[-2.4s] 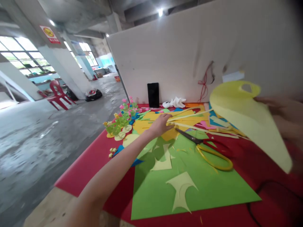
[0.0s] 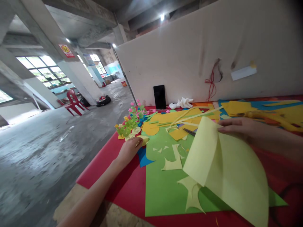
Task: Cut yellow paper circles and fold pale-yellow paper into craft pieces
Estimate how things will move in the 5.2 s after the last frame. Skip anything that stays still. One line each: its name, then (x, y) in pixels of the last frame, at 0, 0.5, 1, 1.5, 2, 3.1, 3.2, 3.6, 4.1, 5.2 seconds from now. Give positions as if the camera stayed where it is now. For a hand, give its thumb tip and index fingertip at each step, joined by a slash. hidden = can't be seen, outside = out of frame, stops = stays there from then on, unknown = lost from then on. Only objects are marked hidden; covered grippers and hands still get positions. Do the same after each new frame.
pale-yellow paper sheet: (227, 167) (223, 174) (230, 179) (233, 176) (236, 166) (226, 171) (226, 171) (239, 177) (229, 184) (223, 190)
pale-yellow paper circle: (143, 140) (177, 126) (202, 137) (199, 114) (187, 108) (202, 128) (201, 128) (210, 138) (206, 145) (203, 151)
left hand: (143, 142)/(143, 138) (167, 131)/(165, 130) (190, 140)/(188, 137) (207, 164)/(193, 121) (185, 138)/(182, 115) (181, 137)/(189, 129) (182, 137)/(189, 129) (187, 146)/(200, 140) (201, 149)/(196, 156) (200, 156)/(199, 163)
right hand: (215, 130)/(214, 128) (214, 136)/(212, 136) (217, 138)/(220, 144) (214, 137)/(214, 140) (221, 140)/(223, 140) (226, 139)/(220, 138) (226, 137)/(221, 138) (219, 142)/(221, 147) (217, 150)/(223, 153) (211, 155)/(214, 156)

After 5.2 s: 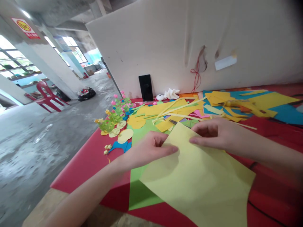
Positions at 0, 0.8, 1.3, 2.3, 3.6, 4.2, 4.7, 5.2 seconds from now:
pale-yellow paper sheet: (199, 180) (194, 168) (201, 162) (198, 174) (197, 178) (190, 139) (215, 140) (204, 155)
pale-yellow paper circle: (182, 143) (179, 133) (178, 133) (184, 138) (186, 140) (210, 107) (231, 98) (226, 101)
left hand: (179, 148)/(179, 154) (176, 145)/(174, 152) (171, 138)/(167, 146) (180, 147)/(175, 156) (177, 147)/(171, 160) (139, 108)/(162, 116) (158, 134)/(172, 117) unknown
right hand: (190, 145)/(193, 146) (188, 128)/(188, 125) (191, 132)/(190, 131) (191, 136)/(190, 134) (193, 147)/(199, 147) (217, 107)/(212, 106) (238, 98)/(237, 100) (242, 111)/(248, 117)

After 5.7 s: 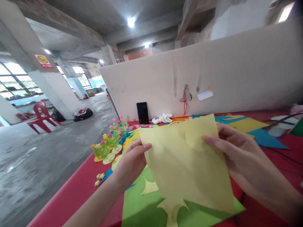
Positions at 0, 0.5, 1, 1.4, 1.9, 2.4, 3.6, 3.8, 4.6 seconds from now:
pale-yellow paper sheet: (187, 164) (194, 187) (188, 179) (197, 161) (198, 167) (198, 170) (197, 172) (200, 173) (198, 160)
pale-yellow paper circle: (199, 136) (198, 161) (187, 166) (190, 143) (189, 142) (193, 141) (192, 144) (194, 145) (195, 143)
left hand: (152, 145)/(156, 141) (152, 152)/(158, 154) unknown
right hand: (207, 137)/(205, 135) (202, 159)/(200, 155) (188, 160)/(189, 163) (199, 143)/(198, 137) (200, 148)/(204, 151) (199, 148)/(199, 142) unknown

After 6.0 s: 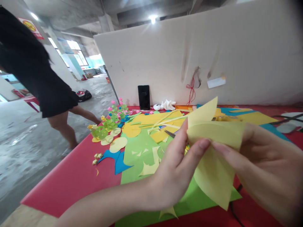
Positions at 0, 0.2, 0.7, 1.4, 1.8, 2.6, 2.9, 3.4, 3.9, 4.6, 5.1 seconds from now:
pale-yellow paper sheet: (215, 158) (217, 159) (213, 155) (210, 154) (213, 157) (227, 160) (225, 160) (225, 158) (230, 162) (249, 169) (238, 167)
pale-yellow paper circle: (214, 136) (214, 132) (210, 130) (207, 132) (207, 130) (211, 134) (211, 134) (210, 133) hidden hidden (231, 133)
left hand: (209, 138)/(206, 108) (202, 137)/(213, 117) (196, 134)/(209, 114) (190, 145)/(199, 133) (195, 134)/(214, 121) (184, 154)/(186, 137) (188, 151)/(188, 136) (181, 152)/(184, 136) (179, 157)/(181, 139) (207, 151)/(225, 120) (212, 141)/(252, 123)
right hand: (210, 144)/(211, 137) (215, 142)/(216, 133) (212, 136)/(213, 133) (212, 135)/(211, 131) (212, 135)/(212, 128) (214, 139)/(216, 137) (213, 139)/(215, 137) (212, 137)/(214, 137) (224, 134)/(278, 81) (228, 144)/(248, 120) (229, 141)/(230, 117)

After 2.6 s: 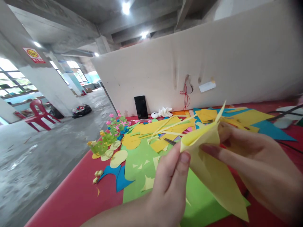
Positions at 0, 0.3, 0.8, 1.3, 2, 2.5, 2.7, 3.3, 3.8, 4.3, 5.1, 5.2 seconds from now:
pale-yellow paper sheet: (215, 170) (214, 169) (214, 168) (216, 172) (227, 180) (221, 178) (220, 178) (215, 180) (216, 181) (211, 182) stops
pale-yellow paper circle: (200, 144) (200, 144) (199, 143) hidden hidden (212, 145) (210, 142) (205, 145) (203, 148) (200, 151) (200, 153) (202, 152)
left hand: (177, 166)/(178, 149) (181, 163)/(179, 147) (174, 164)/(176, 148) (173, 170)/(172, 152) (192, 165)/(197, 138) (196, 154)/(223, 137) (178, 143)/(202, 140) (186, 150)/(184, 161) (185, 149)/(181, 161) (183, 153)/(179, 164) (167, 136)/(171, 155) (162, 133)/(174, 154)
right hand: (203, 149)/(204, 146) (202, 149)/(204, 147) (200, 147)/(202, 147) (208, 145)/(242, 95) (213, 154)/(224, 132) (214, 151)/(212, 128) (213, 147)/(208, 125) (206, 152)/(199, 131) (205, 152)/(197, 134) (202, 158)/(197, 143) (202, 169)/(203, 135) (202, 161)/(201, 139)

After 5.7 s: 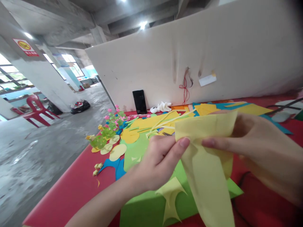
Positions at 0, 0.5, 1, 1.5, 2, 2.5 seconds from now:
pale-yellow paper sheet: (207, 164) (208, 189) (206, 198) (198, 181) (176, 204) (202, 155)
left hand: (187, 141)/(174, 163) (201, 157)/(173, 169) (202, 168)/(174, 168) (162, 175)/(154, 186) (187, 170)/(164, 174) (135, 184)/(131, 199)
right hand: (203, 143)/(196, 124) (197, 144)/(195, 142) (195, 160)/(202, 166) (207, 139)/(209, 142) (188, 157)/(194, 161) (210, 121)/(213, 124)

